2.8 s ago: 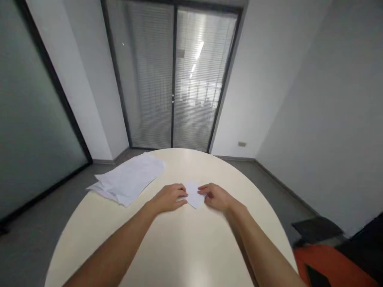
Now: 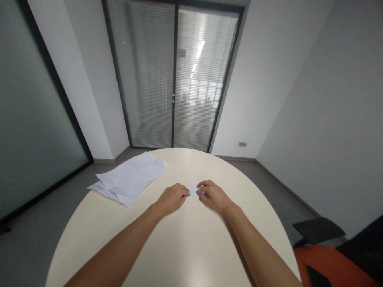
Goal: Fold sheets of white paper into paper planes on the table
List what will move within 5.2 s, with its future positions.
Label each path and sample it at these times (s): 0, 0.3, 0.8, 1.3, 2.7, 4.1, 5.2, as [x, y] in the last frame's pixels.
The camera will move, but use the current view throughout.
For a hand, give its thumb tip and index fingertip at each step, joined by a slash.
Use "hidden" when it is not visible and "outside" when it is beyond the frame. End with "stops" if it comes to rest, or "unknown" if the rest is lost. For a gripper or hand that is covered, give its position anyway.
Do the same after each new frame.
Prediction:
left hand: [185, 195]/[191, 196] [192, 203]/[197, 200] [196, 209]/[196, 201] [196, 208]/[194, 202] [194, 202]/[196, 201] [184, 189]/[184, 186] [185, 185]/[186, 181]
right hand: [201, 195]/[196, 195] [199, 195]/[195, 195] [198, 196]/[197, 195] [207, 196]/[203, 195] [208, 205]/[203, 198] [199, 192]/[197, 190] [199, 188]/[196, 182]

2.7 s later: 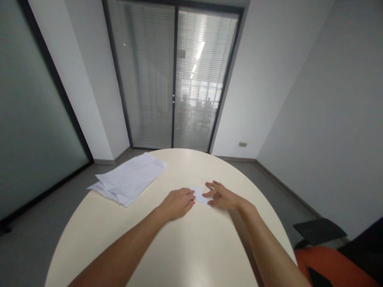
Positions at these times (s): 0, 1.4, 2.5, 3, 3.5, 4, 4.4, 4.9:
folded white paper boat: [198, 196] [191, 188] [191, 190] [192, 190] [192, 192] [192, 195] stops
left hand: [194, 202]/[196, 202] [184, 190]/[184, 187] [185, 185]/[187, 181] [189, 196]/[194, 196] [192, 198]/[194, 200] [189, 200]/[191, 194] stops
right hand: [209, 205]/[203, 198] [199, 192]/[198, 190] [199, 188]/[196, 182] [203, 190]/[198, 189] [197, 197]/[193, 189] [194, 202]/[191, 191] [192, 204]/[190, 187] [192, 205]/[189, 187]

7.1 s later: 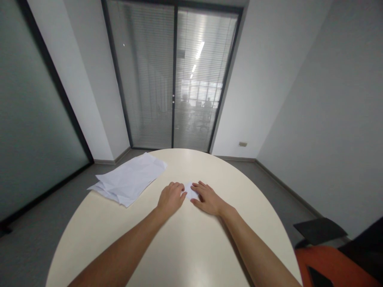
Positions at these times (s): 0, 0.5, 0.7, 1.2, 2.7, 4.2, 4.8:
folded white paper boat: [190, 191] [190, 191] [191, 187] [192, 187] [192, 188] [194, 184] [194, 189]
left hand: [185, 192]/[184, 192] [183, 194]/[185, 187] [183, 190]/[184, 182] [188, 187]/[189, 188] [184, 182]/[187, 182] [183, 180]/[183, 180] [189, 190]/[194, 184]
right hand: [192, 201]/[191, 187] [192, 203]/[191, 182] [193, 199]/[192, 178] [195, 188]/[192, 186] [201, 181]/[198, 180] [198, 193]/[197, 175] [200, 191]/[196, 188]

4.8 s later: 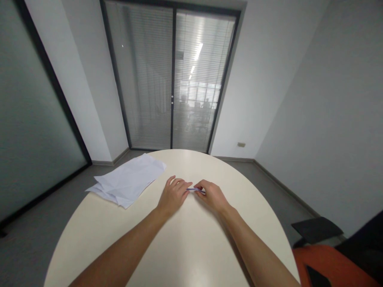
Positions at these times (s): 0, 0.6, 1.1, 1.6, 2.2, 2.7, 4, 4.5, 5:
left hand: [188, 191]/[193, 185] [183, 195]/[188, 194] [187, 197]/[191, 195] [187, 197]/[192, 191] [187, 197]/[192, 191] [187, 196]/[193, 189] [186, 195]/[189, 190] [189, 198]/[191, 193] [183, 191]/[187, 183]
right hand: [199, 192]/[195, 189] [196, 197]/[190, 194] [194, 198]/[189, 193] [198, 194]/[193, 190] [198, 195]/[195, 188] [197, 195]/[194, 190] [199, 194]/[195, 188] [199, 195]/[196, 190] [204, 207]/[202, 190]

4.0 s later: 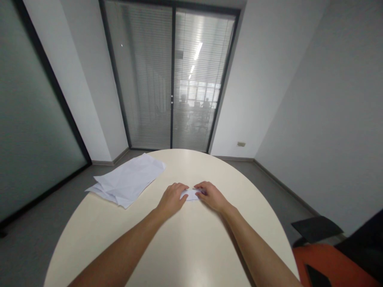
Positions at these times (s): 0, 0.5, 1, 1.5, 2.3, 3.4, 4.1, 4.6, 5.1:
folded white paper boat: [191, 195] [193, 194] [195, 191] [196, 187] hidden [227, 170] stops
creased white paper sheet: [129, 179] [129, 179] [129, 179] [129, 179] [129, 179] [129, 177] [131, 176] [160, 163] [193, 194]
left hand: [186, 194]/[189, 189] [189, 198]/[191, 192] [183, 190]/[186, 183] [181, 190]/[183, 178] [181, 191]/[182, 179] [151, 179]/[150, 179] [149, 173]/[149, 175] [170, 172]/[177, 164] [199, 204]/[202, 200]
right hand: [198, 193]/[195, 188] [198, 195]/[195, 189] [203, 206]/[201, 189] [209, 191]/[207, 189] unknown

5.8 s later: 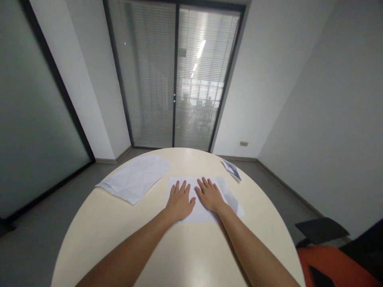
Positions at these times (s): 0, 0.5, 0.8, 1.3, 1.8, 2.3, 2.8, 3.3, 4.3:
creased white paper sheet: [202, 199] [194, 196] [192, 195] [192, 195] [197, 198] [198, 200] [193, 193] [195, 188] [197, 183]
left hand: [194, 198]/[189, 185] [188, 193]/[182, 181] [184, 189]/[176, 178] [187, 193]/[185, 182] [191, 198]/[189, 184] [192, 197]/[189, 185] [190, 192]/[191, 186] [187, 191]/[190, 187] [190, 199]/[194, 197]
right hand: [197, 188]/[199, 180] [197, 191]/[202, 181] [197, 191]/[201, 181] [196, 191]/[199, 181] [195, 187]/[197, 179] [207, 184]/[213, 178] [198, 189]/[200, 181] [206, 188]/[207, 184] [214, 183]/[211, 186]

